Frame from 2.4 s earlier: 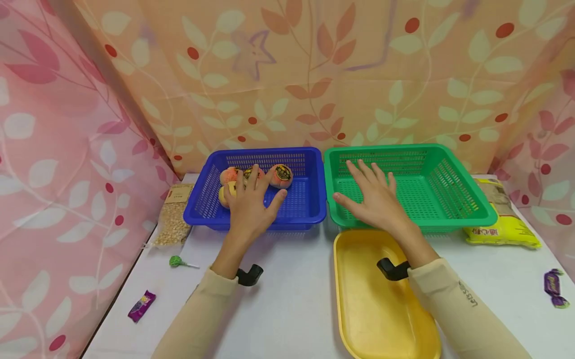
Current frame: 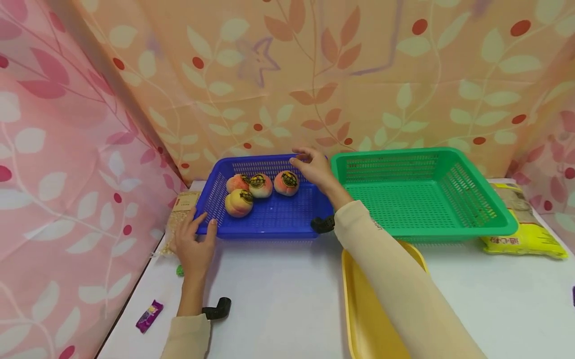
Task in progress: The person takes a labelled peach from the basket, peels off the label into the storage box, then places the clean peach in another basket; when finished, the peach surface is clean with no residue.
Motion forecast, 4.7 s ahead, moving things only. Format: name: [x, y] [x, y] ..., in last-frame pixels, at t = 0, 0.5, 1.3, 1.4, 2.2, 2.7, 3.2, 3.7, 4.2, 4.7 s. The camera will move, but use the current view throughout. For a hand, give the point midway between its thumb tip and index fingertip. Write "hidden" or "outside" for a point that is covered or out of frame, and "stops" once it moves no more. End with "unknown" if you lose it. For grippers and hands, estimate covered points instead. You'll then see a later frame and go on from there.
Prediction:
pink peach: [287, 183] [287, 183] [284, 185] [284, 186] [284, 188] [288, 188] [285, 186] [277, 168] [266, 175] [271, 229]
black and gold sticker label: [290, 179] [290, 179] [284, 185] [283, 186] [279, 191] [281, 187] [278, 185] [270, 165] [262, 171] [267, 229]
right hand: [291, 154] [285, 164] [285, 181] [286, 182] [285, 184] [284, 184] [280, 185] [272, 167] [265, 174] [270, 230]

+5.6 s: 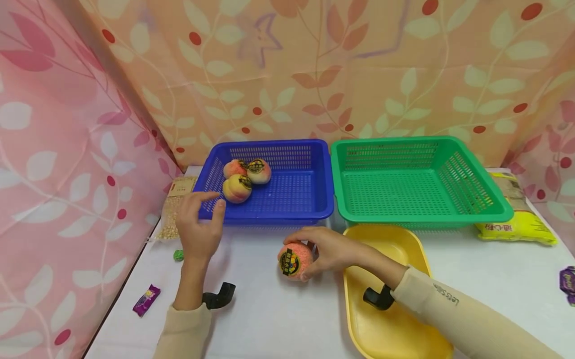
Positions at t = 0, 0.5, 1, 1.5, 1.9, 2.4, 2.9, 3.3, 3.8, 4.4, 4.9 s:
black and gold sticker label: [288, 262] [285, 255] [288, 255] [293, 250] [300, 249] [296, 253] stops
left hand: [220, 200] [273, 258] [281, 262] [292, 257] stops
right hand: [292, 263] [288, 258] [292, 259] [297, 255] [292, 247] [290, 245] [292, 248] stops

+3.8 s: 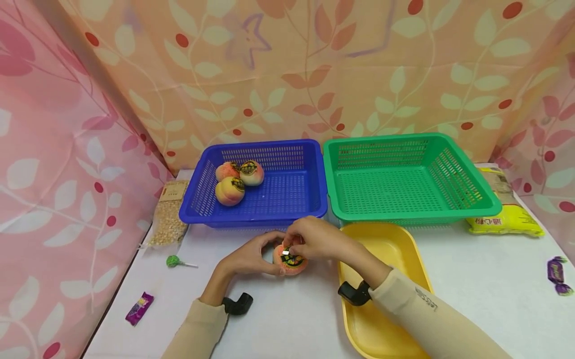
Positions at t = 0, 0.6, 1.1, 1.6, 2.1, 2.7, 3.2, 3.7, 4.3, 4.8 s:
black and gold sticker label: [291, 257] [291, 258] [292, 255] [322, 253] [349, 256] [356, 267] [358, 263] stops
right hand: [288, 252] [289, 253] [290, 252] [323, 250] [350, 250] [360, 265] [362, 262] [363, 259] [366, 253] [416, 189]

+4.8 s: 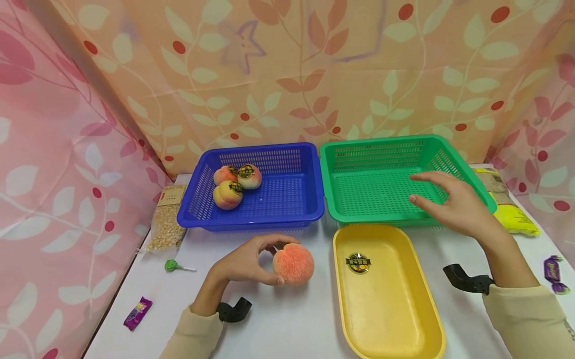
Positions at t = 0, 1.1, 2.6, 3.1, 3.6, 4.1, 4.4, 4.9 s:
pink peach: [293, 263] [330, 170] [382, 164] [372, 172] [376, 172] stops
left hand: [290, 263] [328, 168] [383, 161] [373, 168] [374, 169] [370, 173] stops
right hand: [411, 190] [458, 188] stops

